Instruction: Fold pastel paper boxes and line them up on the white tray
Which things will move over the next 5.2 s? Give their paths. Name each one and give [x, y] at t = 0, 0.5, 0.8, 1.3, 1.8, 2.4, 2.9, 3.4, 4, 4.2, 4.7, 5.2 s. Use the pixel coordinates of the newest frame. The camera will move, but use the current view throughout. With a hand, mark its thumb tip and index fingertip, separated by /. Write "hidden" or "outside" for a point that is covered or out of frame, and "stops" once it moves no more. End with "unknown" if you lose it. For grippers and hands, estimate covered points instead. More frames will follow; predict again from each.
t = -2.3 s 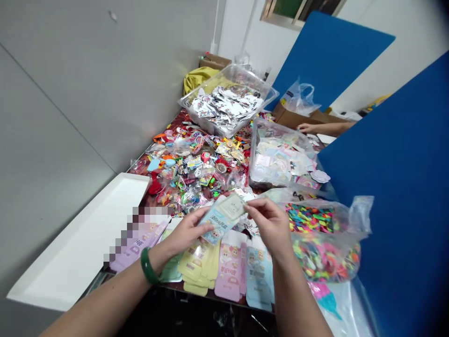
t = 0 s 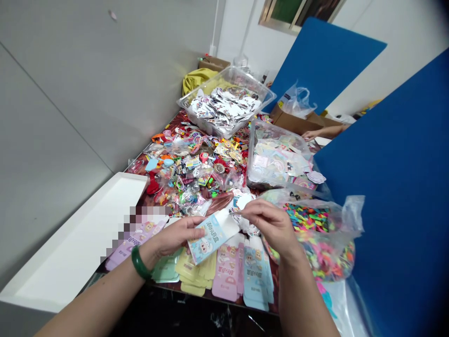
light blue paper box: [209, 237] [211, 242] [204, 231] [205, 230] [206, 232] [208, 234] [214, 228] [208, 227] [196, 235] [178, 219] [189, 225] [191, 227]
small neon plastic toy: hidden hidden hidden hidden hidden [298, 209] [225, 215] hidden hidden hidden hidden hidden
flat reddish-brown packet: [220, 201] [220, 201] [220, 201] [220, 201] [220, 201] [220, 201] hidden hidden [216, 193] [215, 184] hidden hidden
left hand: [207, 233]/[216, 223] [210, 236]/[219, 223] [204, 227]/[208, 214] [204, 226]/[205, 212] [206, 228]/[207, 217] [209, 231]/[210, 219] [213, 230]/[215, 217] [205, 230]/[206, 219] [192, 237]/[195, 226] [175, 218]/[181, 208] [182, 223]/[190, 209] [188, 224]/[194, 217]
right hand: [247, 214]/[242, 216] [240, 234]/[217, 236] [291, 215]/[284, 213] [301, 214]/[300, 218] [302, 215]/[303, 219] [298, 210]/[297, 207] [226, 218]/[224, 219] [287, 209]/[290, 204] [223, 195]/[218, 195] [226, 185]/[229, 189] [197, 220]/[198, 219] [200, 218]/[200, 213]

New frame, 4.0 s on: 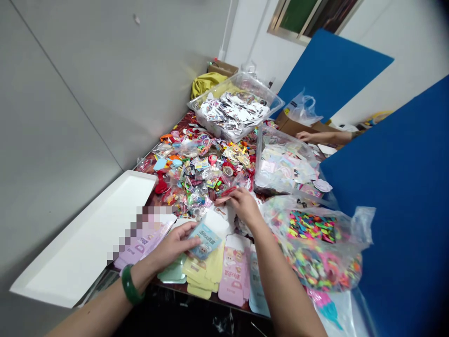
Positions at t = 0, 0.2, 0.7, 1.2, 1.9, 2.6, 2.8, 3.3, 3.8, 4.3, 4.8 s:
light blue paper box: [206, 237] [190, 220] [202, 226] [204, 229] [199, 226] [194, 242] [197, 247] [206, 258] [209, 241] [208, 240] [209, 246]
flat reddish-brown packet: [225, 196] [226, 187] hidden hidden [220, 211] hidden hidden hidden [224, 235] hidden hidden
left hand: [203, 238]/[204, 228] [187, 219]/[192, 209] [196, 224]/[202, 211] [201, 226]/[206, 219] [192, 224]/[199, 214] [190, 235]/[201, 229] [193, 240]/[206, 234] [200, 255]/[207, 244] [204, 242]/[208, 233] [207, 248]/[213, 238] [207, 250]/[211, 241]
right hand: [232, 198]/[226, 197] [236, 189]/[238, 193] [210, 222]/[211, 221] [212, 220]/[212, 215] [226, 215]/[221, 210] [208, 237]/[206, 237] [208, 238]/[200, 235] [211, 242]/[207, 241] [237, 238]/[231, 237] [223, 247]/[213, 251] [225, 241]/[217, 243]

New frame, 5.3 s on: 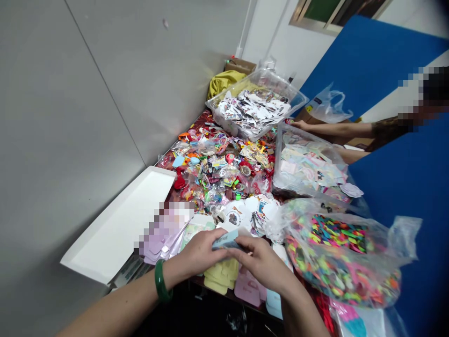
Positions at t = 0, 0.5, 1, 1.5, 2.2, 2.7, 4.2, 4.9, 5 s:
light blue paper box: [228, 241] [218, 231] [211, 217] [227, 232] [227, 244] [226, 241] [224, 239] [172, 185] [148, 168]
left hand: [233, 253]/[230, 248] [223, 235]/[223, 225] [209, 224]/[208, 212] [226, 241]/[226, 227] [219, 237]/[228, 230] [225, 244]/[228, 234] [214, 246]/[225, 245] [166, 187]/[165, 175] [146, 172]/[144, 163]
right hand: [230, 247]/[228, 255] [250, 177]/[248, 180] [255, 169]/[254, 172] [248, 233]/[243, 226] [229, 243]/[232, 243] [227, 241]/[230, 243] [236, 258]/[227, 246] [260, 254]/[257, 243] [263, 253]/[260, 242]

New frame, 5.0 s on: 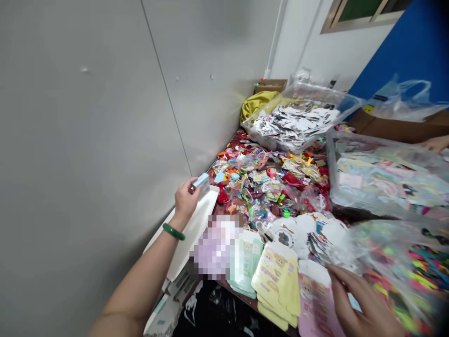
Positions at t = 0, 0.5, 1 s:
light blue paper box: [201, 183] [193, 186] [194, 189]
left hand: [201, 186]/[199, 179] [192, 187]/[192, 181] [191, 190]/[190, 184]
right hand: [335, 285]/[328, 270] [227, 208]/[224, 208] [231, 191]/[230, 192]

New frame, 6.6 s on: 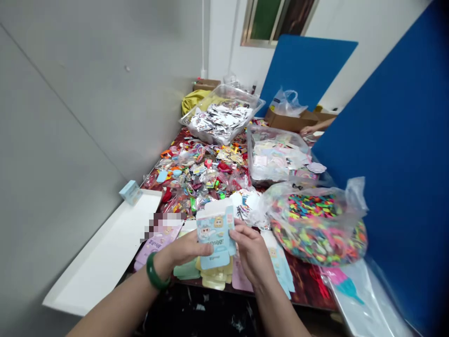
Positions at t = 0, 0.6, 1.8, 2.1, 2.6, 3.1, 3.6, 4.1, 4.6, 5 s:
light blue paper box: [215, 236] [212, 234] [203, 245] [204, 245] [201, 245] [211, 230] [210, 230] [204, 240] [205, 251] [224, 241]
left hand: [217, 246]/[230, 228] [223, 233]/[224, 221] [214, 243]/[218, 237] [216, 253]/[220, 242] [217, 243]/[220, 235] [218, 245]/[222, 223] [218, 244]/[221, 224] [214, 245]/[219, 235] [221, 247]/[224, 236] [221, 236]/[225, 221]
right hand: [231, 230]/[232, 236] [221, 224]/[221, 213] [216, 229]/[215, 226] [216, 223]/[217, 223] [214, 229]/[208, 220] [222, 224]/[219, 213] [223, 222]/[223, 222] [223, 227]/[221, 229] [217, 234]/[209, 223] [220, 217]/[218, 225]

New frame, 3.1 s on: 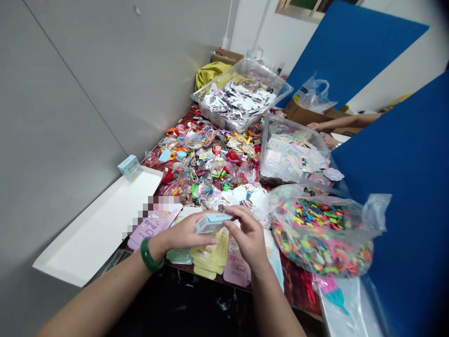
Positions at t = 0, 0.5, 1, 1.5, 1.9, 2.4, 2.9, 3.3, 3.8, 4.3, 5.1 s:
light blue paper box: [212, 224] [210, 223] [203, 233] [202, 244] [224, 236] [212, 212] [210, 206] [220, 216] [223, 224] [222, 224] [225, 222]
small pink-bordered card: hidden hidden hidden hidden hidden hidden [288, 143] [256, 203] [244, 214] hidden hidden
white cartoon sticker: hidden hidden hidden hidden hidden hidden hidden hidden hidden [260, 197] [248, 201]
left hand: [217, 241]/[225, 218] [217, 240]/[223, 218] [214, 242]/[220, 231] [220, 243]/[223, 231] [222, 232]/[228, 216] [213, 217]/[213, 203] [211, 209]/[212, 197] [217, 220]/[220, 211] [220, 228]/[222, 215] [221, 227]/[221, 215] [224, 228]/[226, 214]
right hand: [226, 221]/[224, 208] [227, 218]/[226, 218] [227, 224]/[224, 226] [218, 229]/[211, 217] [223, 211]/[219, 218] [277, 157]/[283, 152] [295, 143]/[295, 144] [275, 209]/[280, 200] [258, 218]/[252, 219] [260, 199]/[263, 194] [258, 203]/[255, 207]

